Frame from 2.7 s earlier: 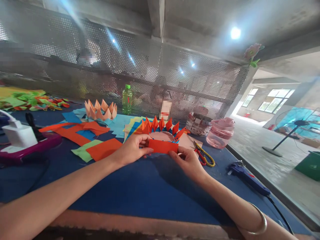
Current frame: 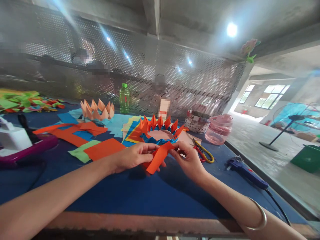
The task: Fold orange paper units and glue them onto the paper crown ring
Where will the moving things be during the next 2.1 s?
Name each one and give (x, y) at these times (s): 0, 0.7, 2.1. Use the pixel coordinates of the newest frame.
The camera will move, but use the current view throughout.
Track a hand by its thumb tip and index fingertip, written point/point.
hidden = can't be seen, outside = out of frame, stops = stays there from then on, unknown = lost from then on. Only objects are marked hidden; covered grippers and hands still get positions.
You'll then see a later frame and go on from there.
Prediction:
orange paper sheet: (159, 157) (159, 147) (162, 146)
left hand: (162, 158)/(167, 154) (161, 161)/(160, 158) (164, 159)/(163, 155)
right hand: (169, 149)/(168, 151) (164, 161)/(162, 161) (166, 155)/(172, 145)

